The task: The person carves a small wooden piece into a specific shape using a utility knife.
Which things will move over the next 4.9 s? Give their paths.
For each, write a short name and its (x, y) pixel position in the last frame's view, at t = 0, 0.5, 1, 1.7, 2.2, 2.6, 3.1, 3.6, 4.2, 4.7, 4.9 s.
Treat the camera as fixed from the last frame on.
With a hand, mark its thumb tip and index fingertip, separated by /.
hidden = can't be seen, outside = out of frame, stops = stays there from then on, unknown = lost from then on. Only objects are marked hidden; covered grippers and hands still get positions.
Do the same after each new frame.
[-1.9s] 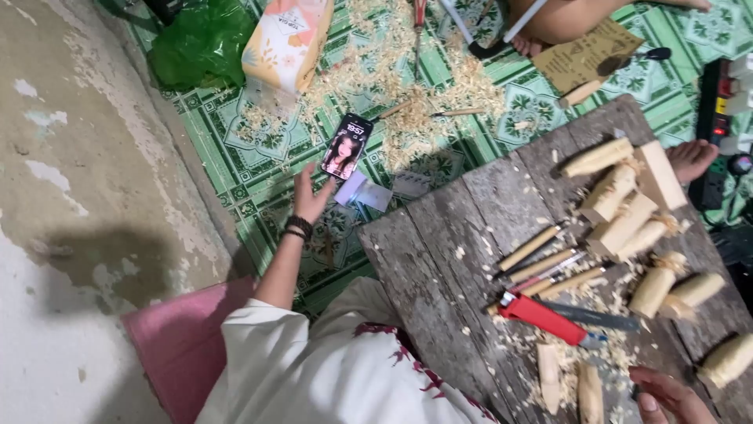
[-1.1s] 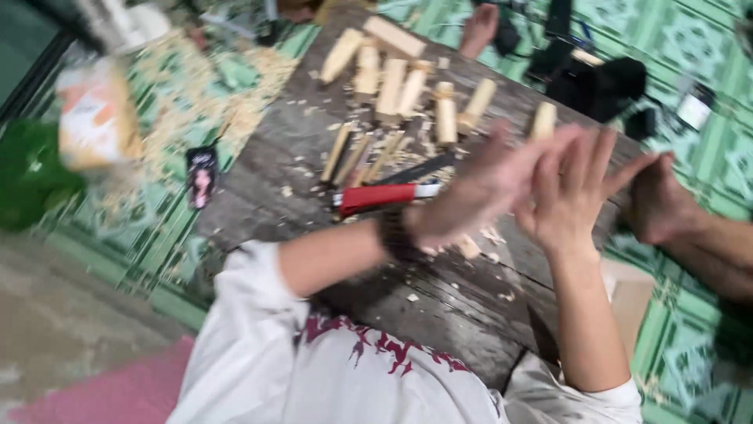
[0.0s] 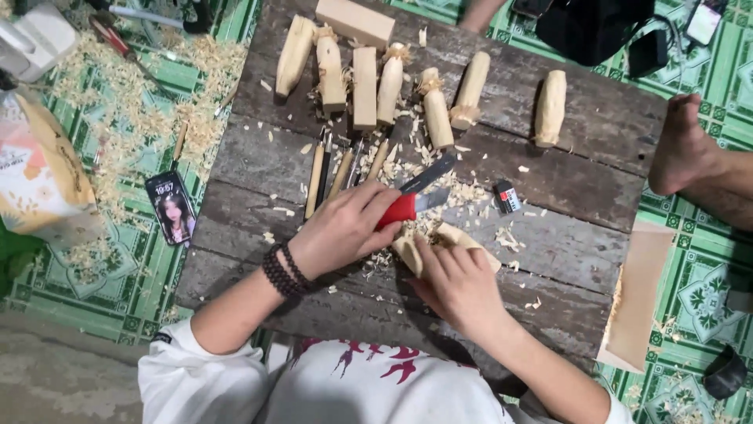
red utility knife: (402, 208) (401, 187) (433, 202) (480, 226) (475, 241) (470, 243) (464, 226) (409, 180) (394, 211) (332, 212) (316, 186)
small whittled wooden piece: (409, 253) (479, 183) (493, 197) (513, 216) (523, 238) (532, 236) (538, 221) (693, 360) hidden hidden hidden
left hand: (397, 222)/(395, 193) (397, 203)/(411, 170) outside (452, 237)/(469, 205) (448, 249)/(485, 210) (451, 250)/(474, 216) (451, 234)/(463, 200) (421, 199)/(432, 156) (405, 226)/(419, 175) (342, 232)/(355, 186) (341, 230)/(354, 186)
right hand: (411, 275)/(416, 236) (473, 207)/(470, 173) unknown

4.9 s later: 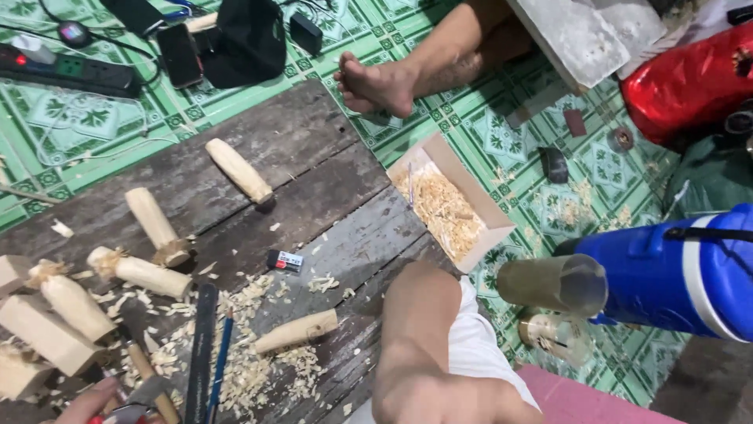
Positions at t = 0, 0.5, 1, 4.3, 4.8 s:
red utility knife: (112, 416) outside (77, 410) hidden outside
small whittled wooden piece: hidden (304, 250) (100, 348) (91, 400) (71, 391)
left hand: (182, 419)/(154, 369) outside/(102, 398) (89, 397)/(18, 381) unknown
right hand: (487, 285)/(494, 331) (269, 334)/(255, 289) outside/(26, 337) outside outside

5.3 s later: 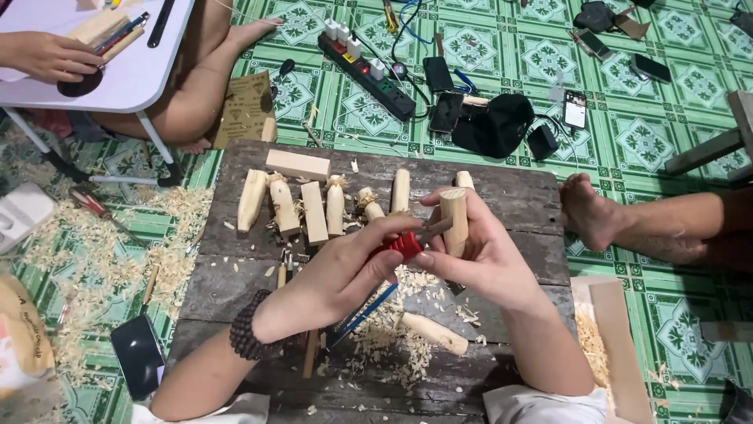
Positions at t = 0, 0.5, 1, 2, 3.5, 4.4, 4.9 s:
red utility knife: (402, 245) (389, 269) (389, 251) (371, 249) (395, 243) (400, 285) (405, 347)
small whittled wooden piece: (454, 221) (443, 235) (437, 239) hidden hidden hidden (379, 303)
tapered whittled wooden piece: (435, 333) (435, 333) (435, 333) hidden (433, 215) (440, 252) (438, 331)
left hand: (396, 256)/(419, 227) (403, 285)/(414, 243) (391, 267)/(399, 218) (393, 262)/(382, 207) (406, 253)/(393, 215) (389, 271)/(378, 277) (392, 358)/(394, 338)
right hand: (421, 267)/(422, 203) (411, 291)/(408, 202) (418, 275)/(412, 223) (419, 310)/(423, 311) (410, 276)/(409, 199) (397, 293)/(417, 244) (399, 375)/(420, 320)

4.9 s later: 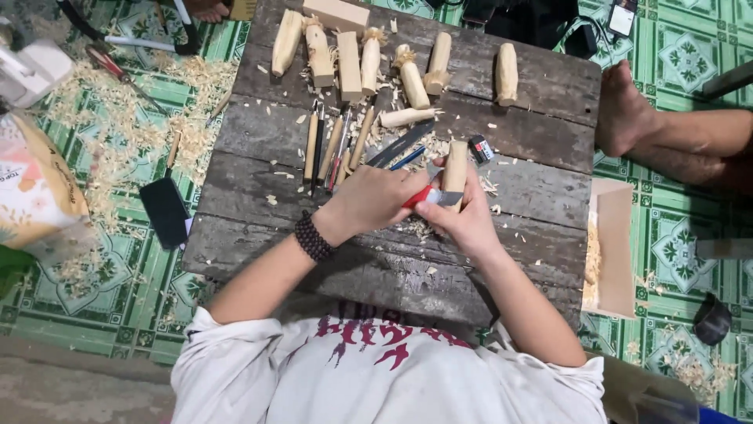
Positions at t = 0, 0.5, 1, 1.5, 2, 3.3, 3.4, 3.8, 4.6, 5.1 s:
right hand: (414, 206)/(439, 161) (413, 206)/(430, 169) (416, 194)/(429, 176) (406, 211)/(429, 160) (409, 215)/(433, 160) (407, 199)/(448, 141) (407, 198)/(446, 143) (412, 191)/(446, 144) (407, 197)/(450, 147) (416, 196)/(452, 148)

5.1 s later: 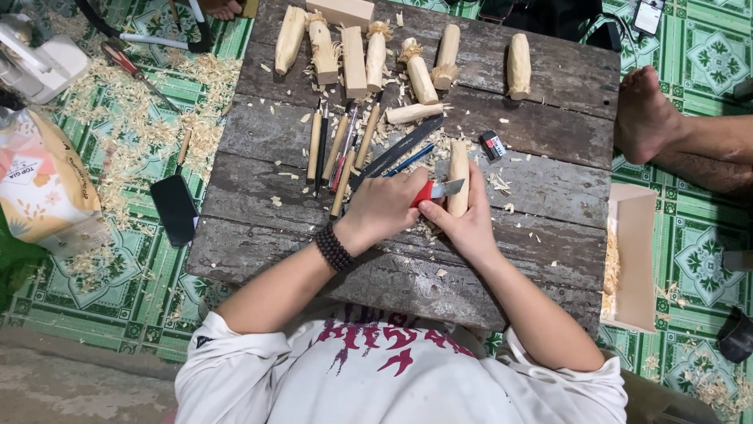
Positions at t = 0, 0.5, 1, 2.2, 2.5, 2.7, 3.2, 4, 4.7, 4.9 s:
left hand: (412, 207)/(415, 189) (410, 206)/(411, 188) (410, 209)/(413, 188) (409, 211)/(409, 193) (408, 201)/(412, 188) (405, 203)/(409, 189) (407, 199)/(409, 179) (407, 201)/(412, 181) (412, 196)/(408, 181) (411, 191)/(408, 173)
right hand: (422, 203)/(459, 155) (419, 207)/(454, 158) (412, 209)/(453, 156) (410, 217)/(440, 160) (412, 209)/(443, 156) (410, 205)/(441, 154) (418, 206)/(445, 156) (416, 206)/(457, 145) (418, 196)/(454, 147) (421, 193)/(450, 151)

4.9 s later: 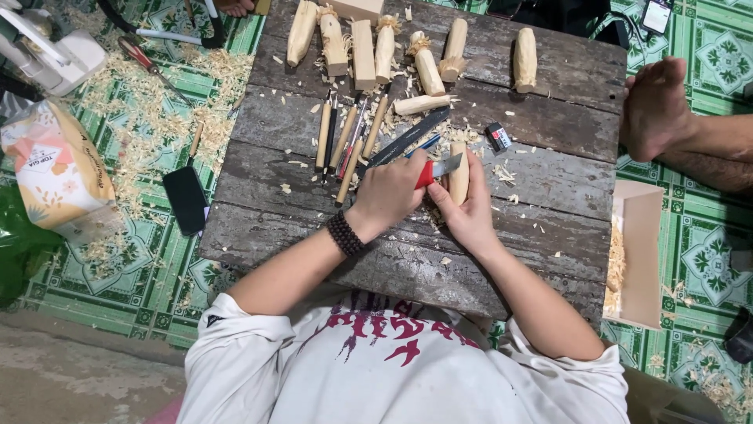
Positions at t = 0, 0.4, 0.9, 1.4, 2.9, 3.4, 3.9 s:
red utility knife: (427, 174) (434, 191) (432, 179) (432, 192) (428, 184) stops
left hand: (418, 185)/(416, 167) (420, 202)/(427, 185) (424, 192)/(419, 178) (415, 200)/(422, 181) (421, 194)/(420, 183) stops
right hand: (428, 187)/(458, 145) (422, 202)/(458, 144) (432, 187)/(463, 148) (424, 199)/(466, 140) (425, 192)/(465, 144) (427, 191)/(463, 138) (428, 186)/(463, 139)

